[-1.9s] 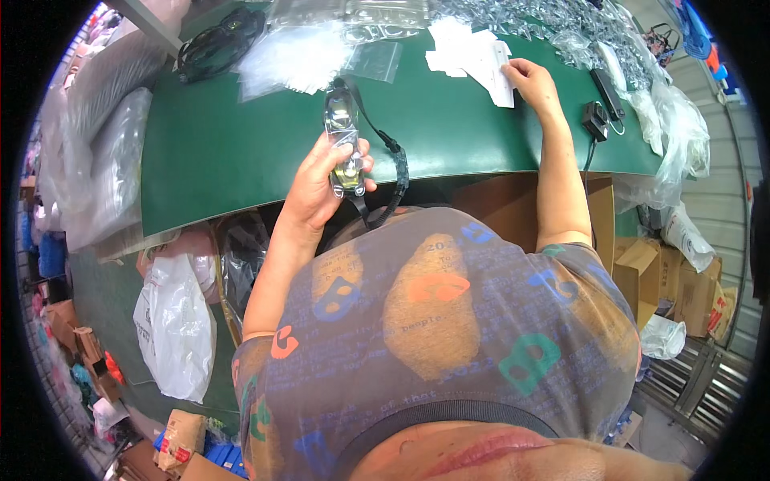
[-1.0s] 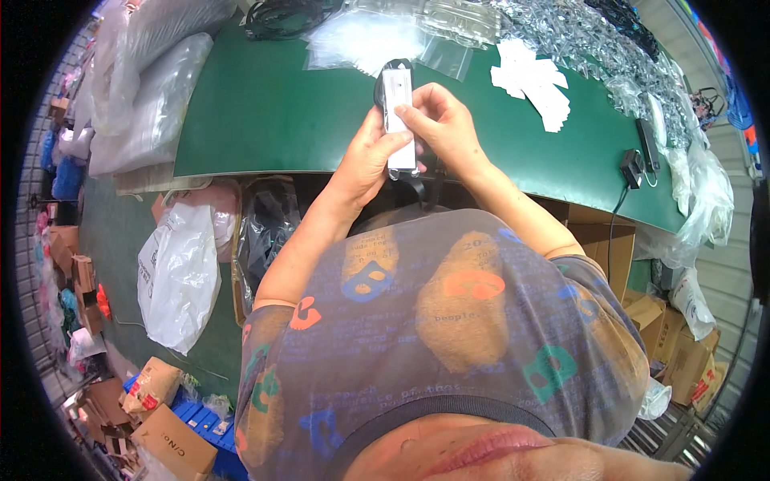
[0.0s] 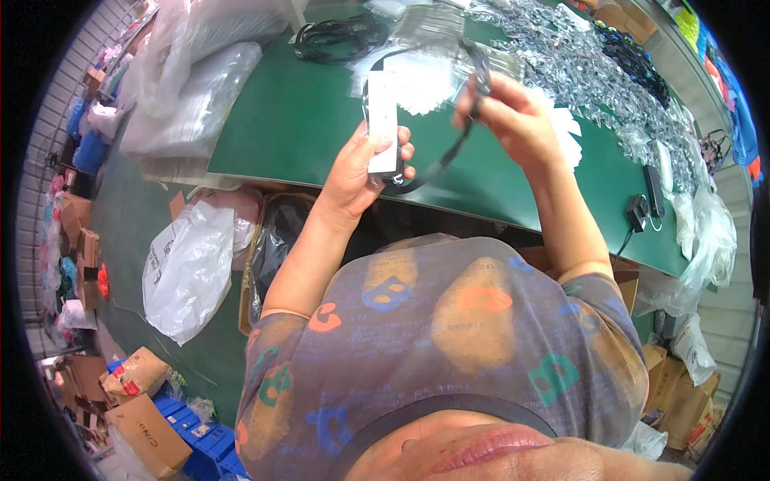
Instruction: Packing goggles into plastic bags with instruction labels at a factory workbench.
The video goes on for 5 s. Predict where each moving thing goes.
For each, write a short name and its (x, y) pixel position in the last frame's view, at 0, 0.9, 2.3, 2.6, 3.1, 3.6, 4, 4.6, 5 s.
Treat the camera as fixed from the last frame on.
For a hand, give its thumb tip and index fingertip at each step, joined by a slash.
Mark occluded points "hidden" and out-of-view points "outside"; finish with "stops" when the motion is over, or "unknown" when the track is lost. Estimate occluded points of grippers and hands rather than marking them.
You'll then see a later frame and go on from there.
black swim goggles with yellow mirrored lenses: (385, 132) (408, 130) (405, 213) (464, 107) (535, 88) (525, 91) (520, 110) (491, 101) (480, 101)
white paper instruction label: (383, 120) (405, 133) hidden hidden hidden hidden hidden hidden hidden
clear plastic zip bag: (479, 101) (479, 101) (479, 101) (477, 113) (474, 134) (409, 163) (426, 145) (433, 140) (460, 129)
left hand: (387, 139)/(396, 116) (421, 142)/(418, 130) (409, 185)/(435, 214) (411, 104)/(444, 128) (478, 207)/(482, 150) (421, 210)/(423, 199) (411, 181)/(412, 176) (434, 134)/(431, 133) (466, 135)/(465, 131)
right hand: (481, 104)/(463, 85) (398, 77)/(402, 74) (429, 202)/(411, 180) (466, 128)/(467, 113) (521, 84)/(520, 84) (509, 87)/(506, 86) (508, 87)/(510, 97) (472, 129)/(468, 120) (468, 132)/(470, 112)

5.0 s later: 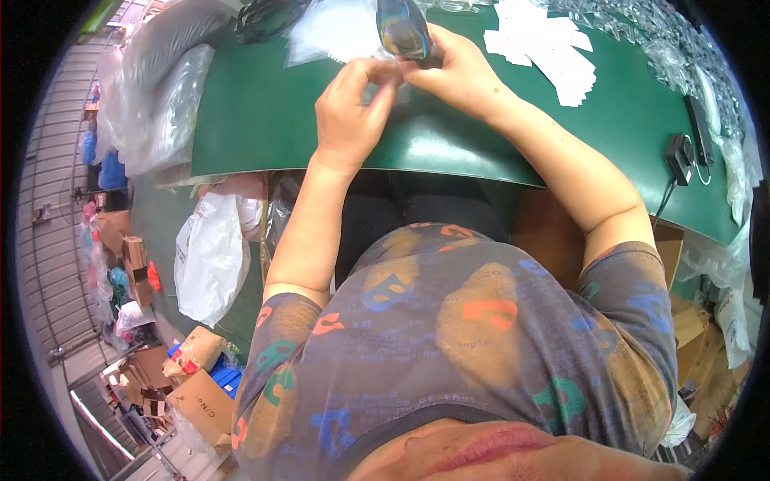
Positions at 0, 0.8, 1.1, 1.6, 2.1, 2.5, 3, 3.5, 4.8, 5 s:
black swim goggles with yellow mirrored lenses: (404, 29) (395, 45) (370, 90) (377, 86) (390, 84) (391, 67) (378, 90) (344, 74) (350, 59) (353, 55)
clear plastic zip bag: (387, 72) (351, 64) (361, 77) (364, 78) (358, 57) (361, 38) (291, 59) (287, 53) (343, 45) (349, 41)
left hand: (397, 77)/(390, 74) (330, 70)/(330, 58) (337, 69)/(333, 41) (346, 75)/(343, 67) (357, 75)/(348, 76) (359, 80)/(354, 79) (355, 81)/(349, 58) (303, 59)/(348, 49) (340, 78)/(340, 69) (346, 80)/(346, 73)
right hand: (397, 73)/(397, 47) (392, 85)/(402, 55) (390, 114)/(394, 77) (389, 107)/(407, 84) (385, 66)/(374, 100) (385, 62)/(374, 73) (382, 93)/(374, 102) (379, 117)/(360, 69) (381, 87)/(373, 63) (383, 85)/(382, 70)

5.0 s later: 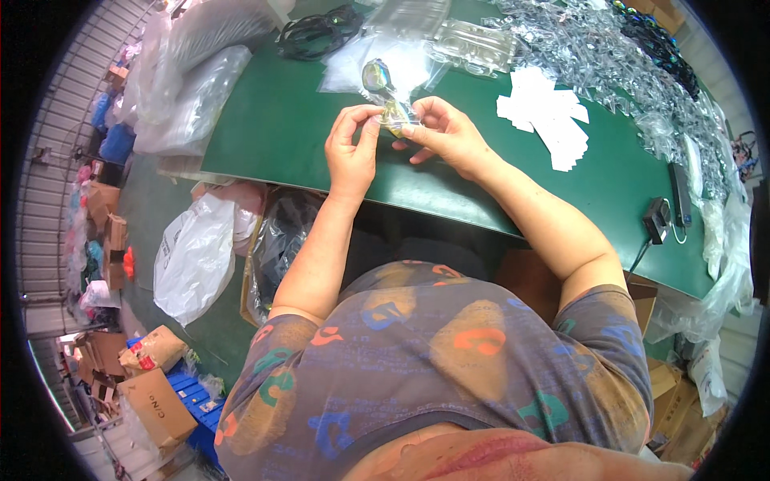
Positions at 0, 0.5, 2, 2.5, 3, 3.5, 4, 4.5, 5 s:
black swim goggles with yellow mirrored lenses: (387, 96) (392, 99) (416, 78) (408, 190) (394, 177) (386, 175) (385, 174) (387, 176) (399, 217)
clear plastic zip bag: (391, 84) (396, 87) (419, 90) (405, 184) (387, 180) (378, 178) (380, 176) (385, 176) (398, 209)
left hand: (376, 118)/(378, 111) (382, 116)/(385, 109) (406, 123)/(393, 126) (368, 174)/(348, 170) (373, 176)/(364, 164) (331, 140)/(329, 126) (348, 146)/(347, 136) (364, 172)/(363, 163) (371, 155)/(371, 152)
right hand: (407, 129)/(408, 116) (405, 133)/(408, 104) (452, 99)/(448, 90) (408, 219)/(369, 170) (386, 207)/(374, 152) (390, 208)/(376, 154) (389, 209)/(376, 153) (387, 212)/(375, 153) (398, 162)/(382, 138)

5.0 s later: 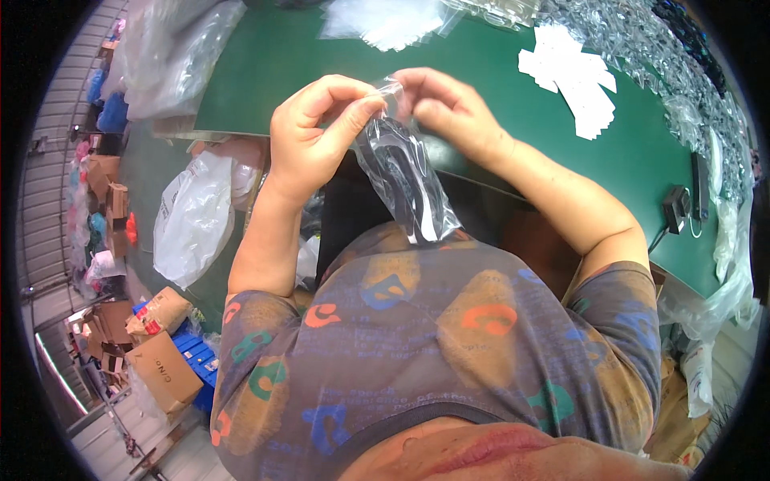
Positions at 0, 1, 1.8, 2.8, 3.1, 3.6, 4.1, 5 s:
black swim goggles with yellow mirrored lenses: (405, 174) (387, 174) (382, 178) (389, 179) (393, 181) (391, 183) (383, 173) (387, 191)
white paper instruction label: (420, 198) (397, 191) (390, 193) (397, 193) (401, 195) (398, 196) (397, 198) (394, 202)
clear plastic zip bag: (404, 166) (387, 168) (379, 169) (386, 171) (390, 174) (389, 178) (381, 166) (384, 182)
left hand: (374, 103)/(375, 100) (375, 133)/(370, 127) (366, 145)/(344, 93) (378, 150)/(352, 94) (385, 155)/(360, 97) (381, 151)/(381, 136) (374, 146)/(370, 113) (386, 150)/(375, 132)
right hand: (405, 113)/(388, 85) (398, 124)/(394, 120) (399, 123)/(395, 119) (398, 131)/(396, 128) (397, 136)/(394, 132) (398, 143)/(394, 135) (392, 136)/(387, 131) (398, 137)/(390, 127)

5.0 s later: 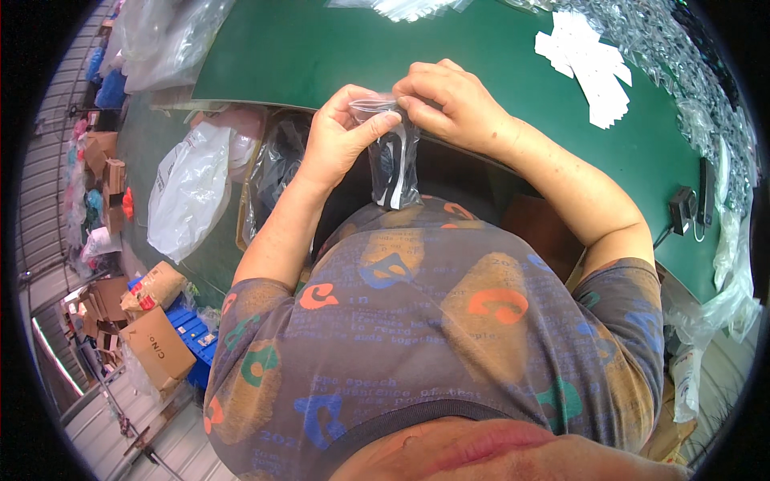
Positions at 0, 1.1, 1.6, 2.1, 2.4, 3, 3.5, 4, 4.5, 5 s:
black swim goggles with yellow mirrored lenses: (392, 162) (386, 160) (389, 162) (392, 164) (393, 170) (397, 171) (399, 173) (403, 179) (402, 177) (391, 163)
clear plastic zip bag: (390, 153) (385, 149) (388, 154) (391, 154) (392, 161) (396, 164) (398, 169) (403, 175) (402, 173) (390, 159)
left hand: (393, 120)/(383, 101) (380, 120)/(372, 101) (388, 123)/(378, 106) (392, 126)/(382, 109) (396, 133)/(385, 118) (400, 136)/(389, 120) (405, 140)/(390, 114) (413, 147)/(394, 103) (415, 141)/(386, 81) (382, 146)/(375, 137)
right hand: (407, 107)/(399, 96) (407, 107)/(400, 103) (404, 109)/(401, 112) (403, 113)/(399, 108) (402, 118)/(401, 113) (402, 122)/(400, 115) (402, 126)/(398, 120) (406, 136)/(404, 130) (399, 135)/(399, 114) (408, 142)/(393, 130)

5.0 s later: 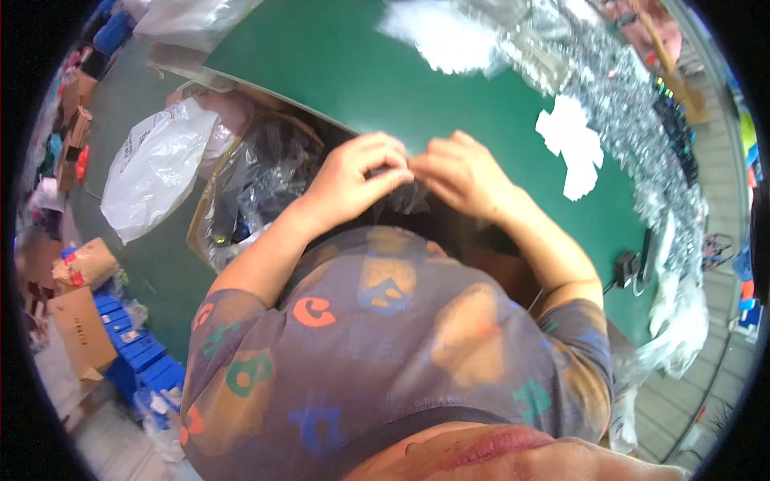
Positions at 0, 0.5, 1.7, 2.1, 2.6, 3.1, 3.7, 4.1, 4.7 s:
black swim goggles with yellow mirrored lenses: (407, 196) (524, 224) hidden hidden hidden hidden hidden hidden hidden
clear plastic zip bag: (407, 192) (530, 216) hidden hidden hidden hidden hidden hidden hidden
black swim goggles with blue mirrored lenses: hidden hidden outside outside outside (475, 8) (362, 56) (381, 103) (377, 88)
left hand: (406, 179)/(399, 169) (352, 159)/(344, 155) (404, 114)/(396, 110) (405, 117)/(396, 111) (404, 115)/(396, 111) (332, 44)/(330, 13) (313, 57)/(334, 34) (382, 99)/(401, 108) (384, 83)/(403, 85)
right hand: (425, 182)/(417, 167) (586, 193)/(583, 180) outside outside outside (435, 13)/outside (475, 94)/(409, 105) (518, 51)/(517, 44) (528, 68)/(533, 71)

